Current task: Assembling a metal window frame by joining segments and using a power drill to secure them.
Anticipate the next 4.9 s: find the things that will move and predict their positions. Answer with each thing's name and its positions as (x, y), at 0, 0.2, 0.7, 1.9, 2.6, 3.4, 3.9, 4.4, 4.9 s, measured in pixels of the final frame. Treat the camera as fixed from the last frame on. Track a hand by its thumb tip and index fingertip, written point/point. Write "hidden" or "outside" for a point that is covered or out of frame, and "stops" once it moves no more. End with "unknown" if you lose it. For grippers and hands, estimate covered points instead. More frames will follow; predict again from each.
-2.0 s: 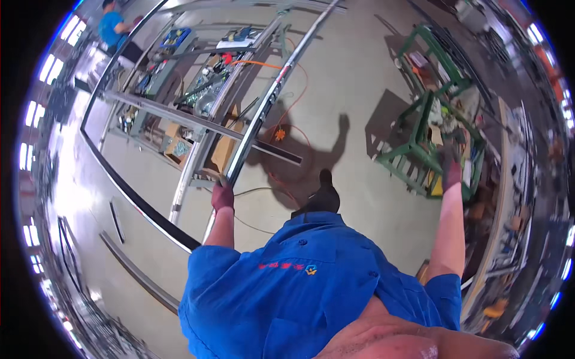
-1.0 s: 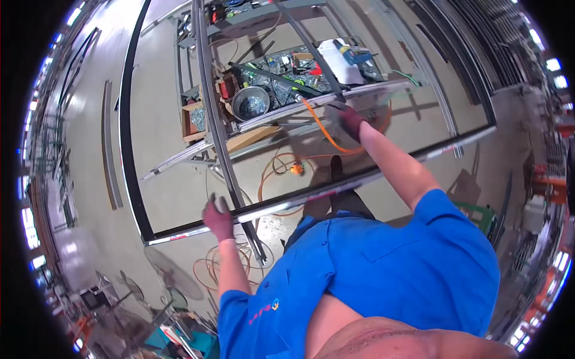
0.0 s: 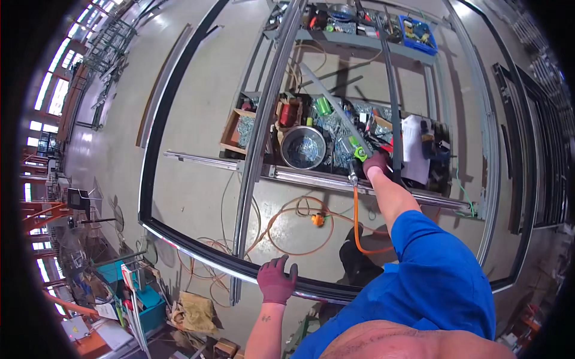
gray metal strip: (337, 109) (357, 76) (469, 222) (475, 281) (485, 281) (442, 290) (401, 296) stops
left hand: (295, 267)/(286, 258) (290, 277)/(278, 267) (393, 295)/(393, 286) (457, 282)/(455, 275) (459, 290)/(465, 276) (427, 290)/(427, 277) (336, 279)/(327, 270) (331, 295)/(320, 290) (339, 280)/(329, 271)
right hand: (369, 162)/(369, 159) (340, 158)/(347, 155) (393, 282)/(390, 275) (486, 276)/(487, 272) (495, 271)/(495, 272) (444, 290)/(443, 281) (430, 246)/(429, 236) (358, 180)/(358, 174) (409, 185)/(408, 176)

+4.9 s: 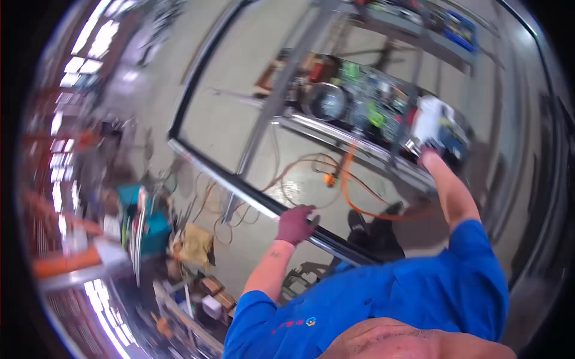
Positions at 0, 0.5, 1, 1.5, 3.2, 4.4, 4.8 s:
yellow-headed mallet: (417, 148) (447, 233) (442, 300) (485, 320) (508, 316) (452, 274) (441, 279)
small black block: hidden hidden (454, 259) (404, 247) (415, 253) (423, 273) (417, 273)
left hand: (320, 216)/(315, 206) (438, 254)/(454, 218) (456, 262)/(459, 252) (407, 250)/(406, 241) (419, 253)/(415, 249) (419, 288)/(423, 269) (417, 287)/(421, 267)
right hand: (426, 163)/(428, 154) (447, 255)/(446, 239) (440, 323)/(446, 308) (477, 326)/(479, 322) (495, 321)/(499, 314) (459, 297)/(456, 290) (455, 293)/(450, 285)

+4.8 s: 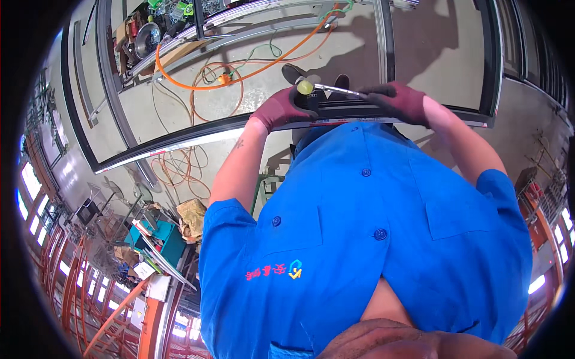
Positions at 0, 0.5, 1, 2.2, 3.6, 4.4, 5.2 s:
yellow-headed mallet: (336, 90) (345, 40) (333, 85) outside outside hidden hidden
blue power drill: hidden hidden hidden outside outside (301, 46) (322, 55)
left hand: (314, 118)/(311, 92) (313, 122)/(310, 98) (308, 121)/(307, 97) (186, 123)/(179, 118) (166, 136)/(150, 144) (185, 152)/(186, 148) (183, 146)/(186, 148)
right hand: (368, 98)/(358, 91) (369, 77)/(363, 75) (358, 92)/(352, 90) outside outside (298, 25)/(307, 35) (322, 34)/(313, 36)

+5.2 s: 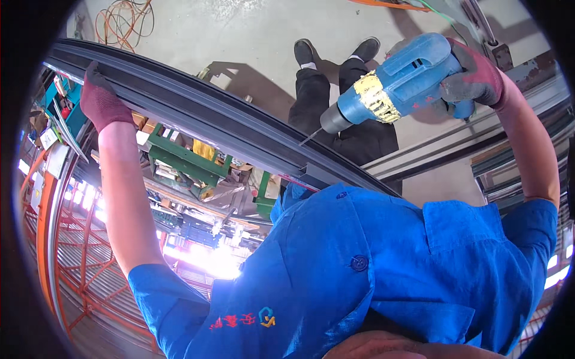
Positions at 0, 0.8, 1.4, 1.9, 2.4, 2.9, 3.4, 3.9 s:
blue power drill: (398, 86) (400, 89) (390, 89) (408, 78) (404, 103) (411, 124) (396, 117) (369, 124)
left hand: (96, 64)/(103, 60) (97, 70)/(105, 64) (94, 73)/(103, 60) (93, 69)/(102, 58) (91, 78)/(98, 65) (95, 69)/(106, 57) stops
right hand: (440, 85)/(417, 46) (450, 102)/(422, 39) (436, 106)/(406, 54) (455, 87)/(425, 36) (466, 115)/(430, 42) (467, 141)/(435, 65) (434, 147)/(390, 80) (418, 149)/(359, 77)

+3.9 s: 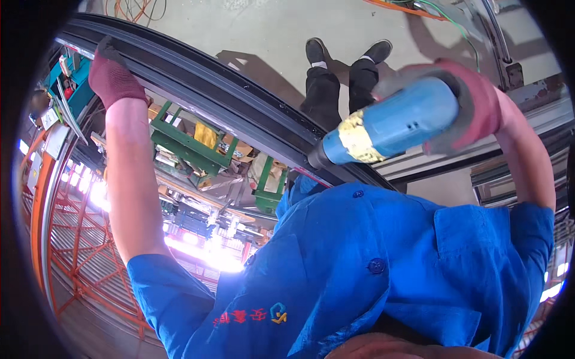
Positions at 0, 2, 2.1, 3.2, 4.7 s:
left hand: (109, 47)/(117, 36) (244, 90)/(241, 70) (249, 110)/(257, 95) (116, 197)/(108, 131) unknown

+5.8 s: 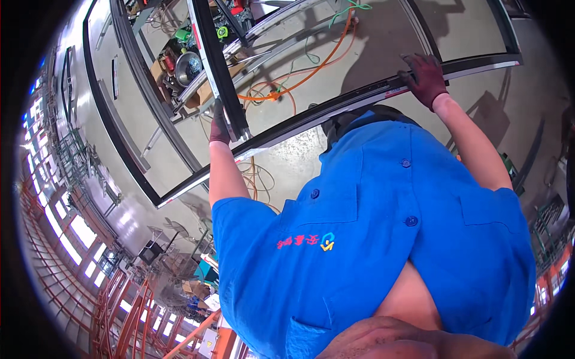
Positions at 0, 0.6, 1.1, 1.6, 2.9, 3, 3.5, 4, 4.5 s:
long black crossbar with white film: (203, 27) (229, 12) (246, 5) outside outside outside (130, 48) stops
left hand: (216, 101)/(236, 102) (247, 88)/(263, 88) (267, 77)/(284, 80) (352, 59)/(350, 61) (225, 134)/(218, 126) (206, 146)/(200, 142) (196, 159)/(190, 157) stops
right hand: (401, 73)/(404, 55) (400, 74)/(402, 55) (406, 75)/(403, 55) (418, 69)/(410, 49) (419, 36)/(420, 32) (376, 26)/(378, 19) (195, 70)/(195, 64) (202, 55)/(204, 55) (209, 58)/(210, 56)

